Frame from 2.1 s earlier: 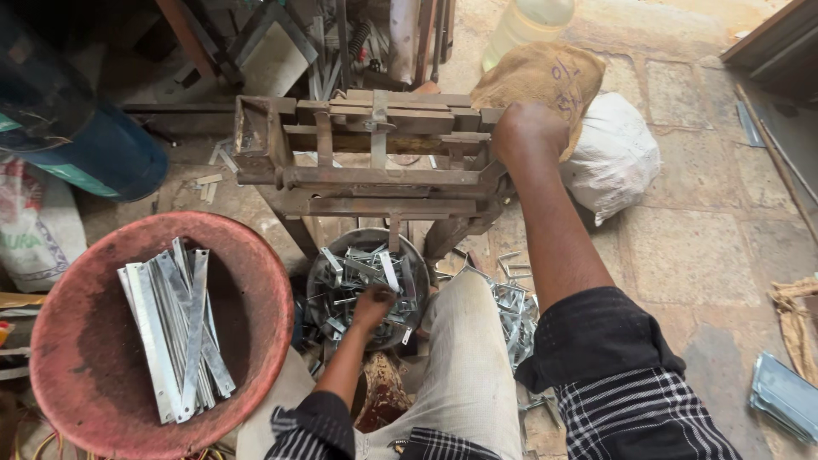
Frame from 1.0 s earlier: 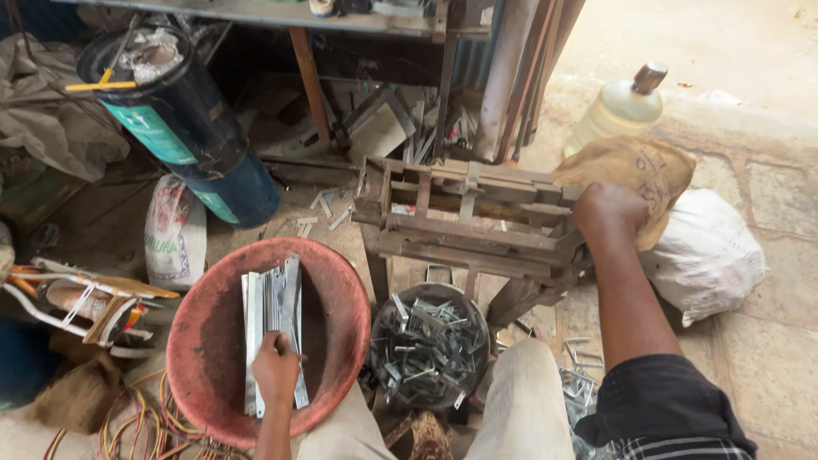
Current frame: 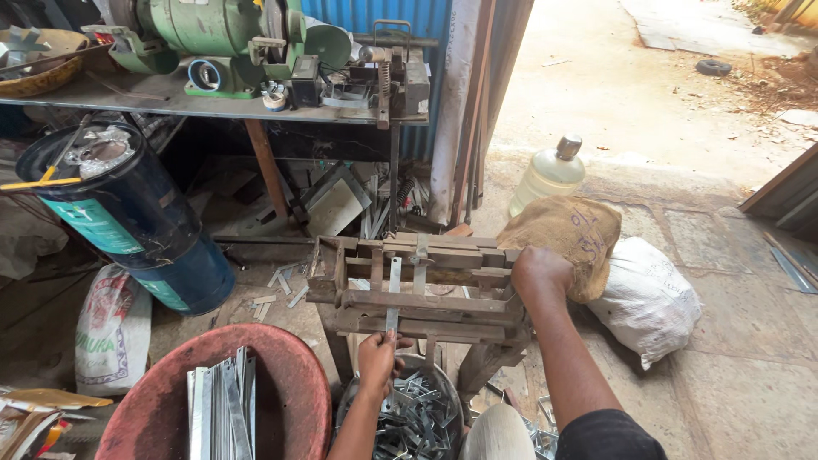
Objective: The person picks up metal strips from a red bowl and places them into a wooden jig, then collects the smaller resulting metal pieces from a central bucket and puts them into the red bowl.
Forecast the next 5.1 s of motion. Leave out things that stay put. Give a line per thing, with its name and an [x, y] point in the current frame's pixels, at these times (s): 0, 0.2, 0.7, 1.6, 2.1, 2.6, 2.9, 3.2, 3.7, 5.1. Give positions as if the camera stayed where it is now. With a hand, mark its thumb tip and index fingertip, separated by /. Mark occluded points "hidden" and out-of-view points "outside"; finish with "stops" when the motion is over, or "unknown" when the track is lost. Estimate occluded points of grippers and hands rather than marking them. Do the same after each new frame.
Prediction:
flat metal strip: [392, 310] [393, 308] [394, 342] [350, 362] [392, 363] [392, 360] [387, 355] [391, 350] [390, 300] [385, 384]
bending jig lever handle: [533, 275] [533, 274] [519, 351] [535, 278] stops
left hand: [392, 331]/[401, 338] [391, 330]/[401, 338] [365, 343]/[371, 343] [363, 382]/[366, 382] [392, 383]/[402, 396] [393, 381]/[405, 393] [384, 376]/[397, 386] [389, 370]/[399, 381] [392, 321]/[396, 336] [390, 405]/[395, 407]
right hand: [530, 266]/[532, 268] [531, 267]/[532, 269] [512, 367]/[527, 351] [530, 267]/[530, 268] [532, 266]/[532, 267] [531, 267]/[532, 268] [531, 268]/[532, 271] [532, 265]/[533, 269] [533, 266]/[534, 268] [529, 269]/[534, 262]

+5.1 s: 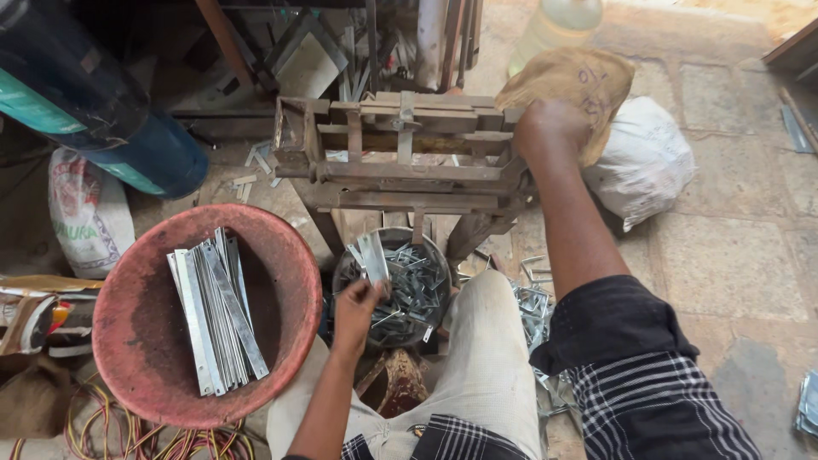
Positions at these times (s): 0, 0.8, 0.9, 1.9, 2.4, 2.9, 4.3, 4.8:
flat metal strip: [234, 310] [234, 310] [234, 310] [351, 267] [366, 200] [365, 188] [368, 242] [371, 199]
bending jig lever handle: [538, 138] [541, 137] [538, 137] [536, 141] [533, 141] [526, 197] [537, 142] [536, 143]
left hand: [377, 281]/[383, 283] [349, 289]/[346, 288] [298, 287]/[290, 289] [351, 291]/[358, 283] [370, 224]/[378, 234] [369, 211]/[378, 216] [371, 265]/[381, 274] [371, 225]/[379, 238]
right hand: [532, 132]/[538, 124] [535, 130]/[542, 127] [532, 128]/[539, 124] [532, 129]/[532, 129] [531, 129]/[533, 133] [513, 182]/[526, 190] [534, 131]/[537, 131] [533, 133]/[536, 133]

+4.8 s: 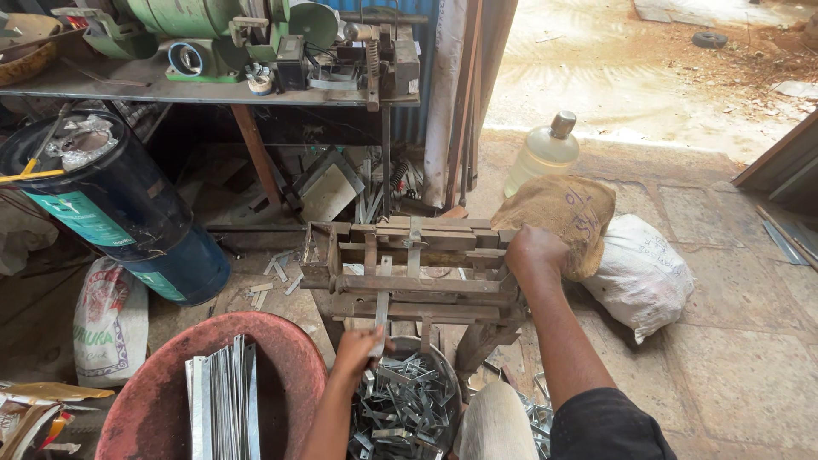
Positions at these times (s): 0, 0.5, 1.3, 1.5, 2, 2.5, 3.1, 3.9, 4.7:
flat metal strip: [382, 304] [382, 285] [381, 295] [381, 295] [382, 339] [390, 389] hidden hidden hidden
bending jig lever handle: [527, 256] [526, 255] [512, 330] [519, 333] [526, 245] [521, 248] stops
left hand: [381, 328]/[388, 341] [381, 305]/[388, 321] [351, 310]/[367, 315] [350, 310]/[365, 310] [374, 355]/[378, 364] [400, 411]/[385, 403] [280, 395]/[255, 388] [198, 454]/[189, 455] [277, 421]/[273, 401]
right hand: [523, 247]/[526, 247] [523, 246]/[526, 246] [506, 342]/[522, 329] [511, 322]/[528, 323] [498, 252]/[522, 248] [496, 254]/[519, 242] [500, 253]/[517, 242] stops

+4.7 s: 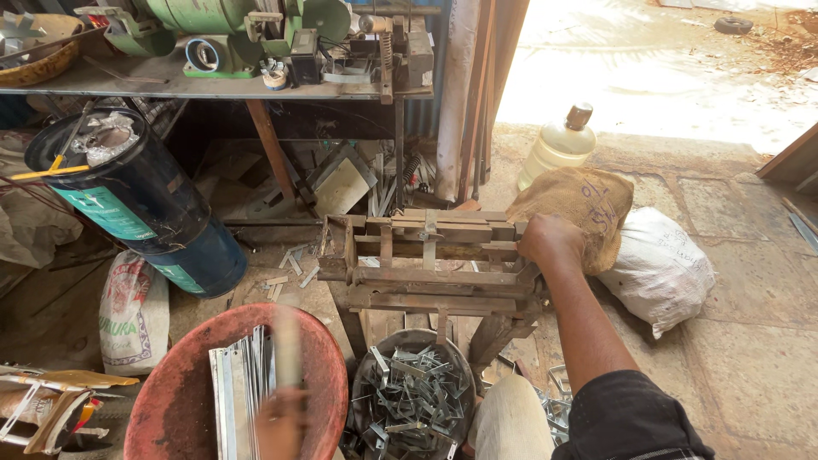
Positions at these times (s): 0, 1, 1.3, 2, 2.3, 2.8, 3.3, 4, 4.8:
flat metal strip: [288, 364] [400, 294] [397, 297] [399, 292] [390, 312] [398, 341] [399, 339] [398, 327] [405, 278]
bending jig lever handle: [541, 244] [541, 246] [543, 292] [545, 249] stops
left hand: [296, 408]/[291, 389] [398, 306]/[408, 317] [396, 306]/[405, 314] [409, 312]/[400, 291] [387, 325]/[381, 315] [404, 354]/[415, 367] [404, 353]/[413, 365] [401, 330]/[411, 344] [404, 299]/[406, 311]
right hand: [519, 247]/[536, 237] [515, 248]/[537, 239] [514, 293]/[538, 284] [519, 243]/[549, 238] [517, 241]/[544, 240] [518, 244]/[545, 235] stops

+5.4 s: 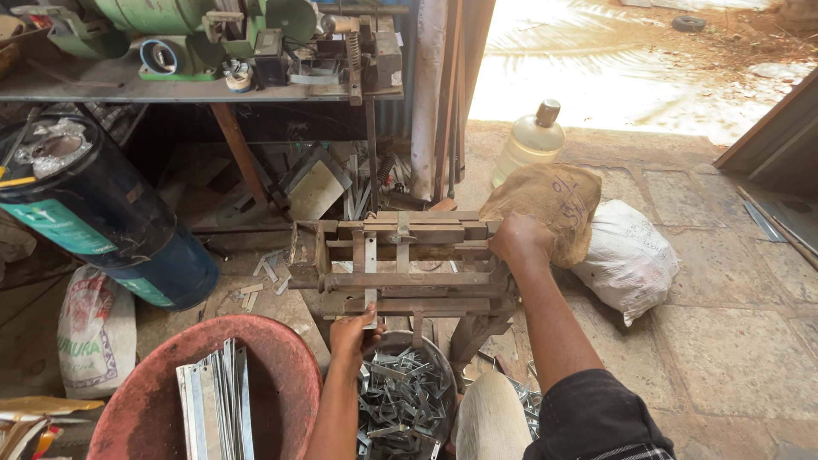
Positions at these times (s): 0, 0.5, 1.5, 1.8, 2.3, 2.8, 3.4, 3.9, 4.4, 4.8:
flat metal strip: [371, 281] [370, 276] [377, 366] [401, 390] hidden hidden hidden hidden hidden hidden
flat metal strip: hidden hidden hidden hidden hidden hidden hidden [193, 426] [333, 362] [367, 332]
bundle of flat metal strips: [215, 411] [215, 411] [215, 411] [215, 411] [215, 411] [210, 428] [214, 428] [212, 437] stops
bending jig lever handle: [513, 243] [520, 295] [511, 242] [513, 241] [514, 242] [517, 245] [519, 244] [518, 245] [512, 244] [509, 245]
left hand: [375, 305]/[377, 319] [366, 303]/[374, 319] [379, 397]/[380, 395] [394, 399]/[391, 399] [400, 405]/[387, 383] [246, 425]/[166, 447] [224, 445]/[193, 455] [219, 436]/[214, 450] [333, 393]/[345, 394] [368, 343]/[373, 346]
right hand: [486, 245]/[510, 236] [495, 286]/[515, 284] [489, 246]/[510, 234] [501, 243]/[512, 235] [505, 242]/[512, 235] [502, 243]/[514, 230] [501, 245]/[516, 232] [499, 246]/[514, 235] [501, 240]/[508, 232] [503, 241]/[507, 237]

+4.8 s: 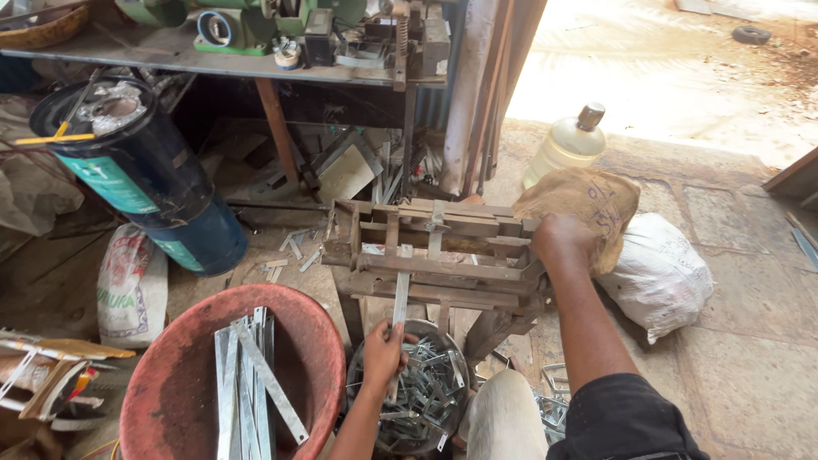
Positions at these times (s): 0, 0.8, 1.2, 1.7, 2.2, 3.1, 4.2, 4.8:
flat metal strip: [400, 313] [407, 302] [407, 284] [381, 342] [401, 317] [410, 265] [410, 316] hidden
bending jig lever handle: [553, 243] [545, 329] [558, 294] [558, 247] [558, 246] [559, 268] [556, 242] [560, 241]
left hand: [400, 324]/[405, 328] [382, 297]/[387, 303] [389, 306]/[393, 283] [381, 336]/[379, 323] [405, 336]/[410, 350] [406, 284]/[407, 303] [413, 345]/[407, 356] [420, 365]/[415, 356]
right hand: [548, 238]/[552, 235] [539, 317]/[547, 318] [544, 288]/[554, 288] [552, 239]/[555, 233] [553, 241]/[555, 237] [548, 255]/[557, 261] [550, 240]/[554, 233] [554, 232]/[555, 232]

